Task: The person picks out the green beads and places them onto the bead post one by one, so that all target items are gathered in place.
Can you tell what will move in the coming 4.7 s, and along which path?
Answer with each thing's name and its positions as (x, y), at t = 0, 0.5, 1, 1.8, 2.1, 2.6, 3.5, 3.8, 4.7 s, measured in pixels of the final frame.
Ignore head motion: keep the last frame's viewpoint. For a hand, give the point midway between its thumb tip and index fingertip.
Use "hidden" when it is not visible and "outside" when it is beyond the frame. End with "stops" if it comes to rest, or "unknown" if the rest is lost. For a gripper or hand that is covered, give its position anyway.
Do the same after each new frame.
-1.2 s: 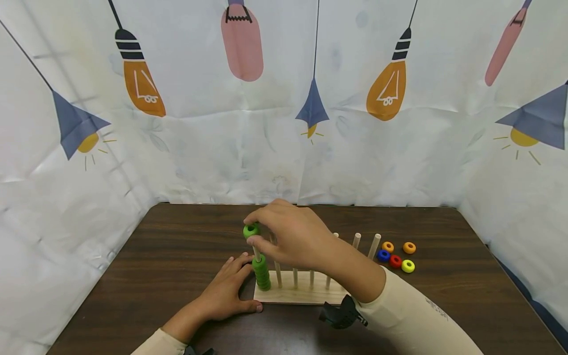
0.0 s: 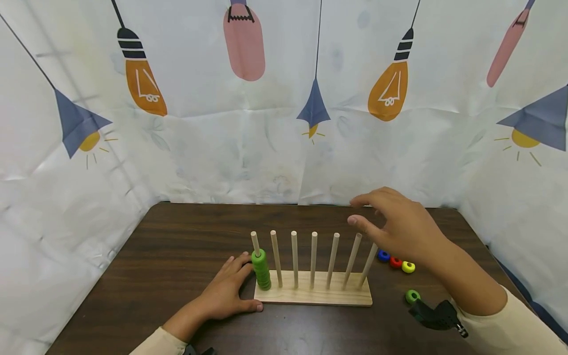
green wooden bead: (413, 297) (413, 297) (413, 297) (413, 297) (413, 296) (412, 295) (401, 267) (401, 262) (403, 242)
right hand: (338, 216) (376, 226) (390, 251) (393, 296) (395, 302) (398, 303) (387, 272) (387, 267) (388, 248)

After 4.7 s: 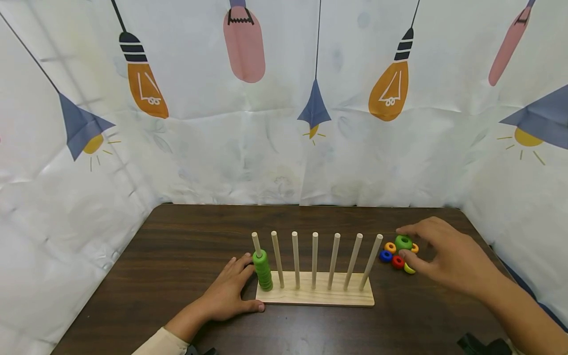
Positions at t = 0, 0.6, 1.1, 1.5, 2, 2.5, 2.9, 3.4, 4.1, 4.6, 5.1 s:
green wooden bead: (403, 243) (399, 236) (392, 233) (387, 230) (374, 231) (362, 232) (351, 232) (341, 232) (328, 230) (317, 230) (307, 231)
right hand: (390, 248) (384, 241) (376, 236) (371, 235) (358, 234) (347, 235) (335, 235) (326, 236) (312, 235) (302, 234) (291, 235)

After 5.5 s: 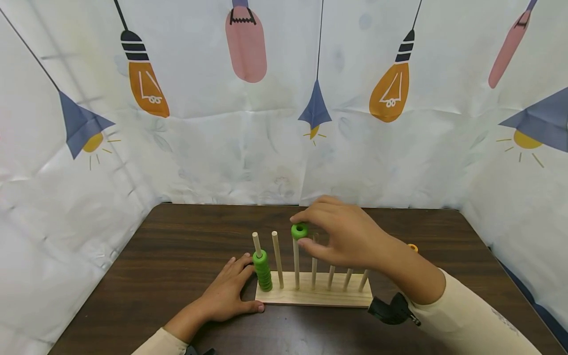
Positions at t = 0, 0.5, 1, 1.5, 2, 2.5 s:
green wooden bead: (299, 231) (288, 231) (279, 229) (269, 229) (256, 230) (254, 243)
right hand: (283, 235) (270, 235) (261, 233) (251, 232) (238, 234) (237, 236)

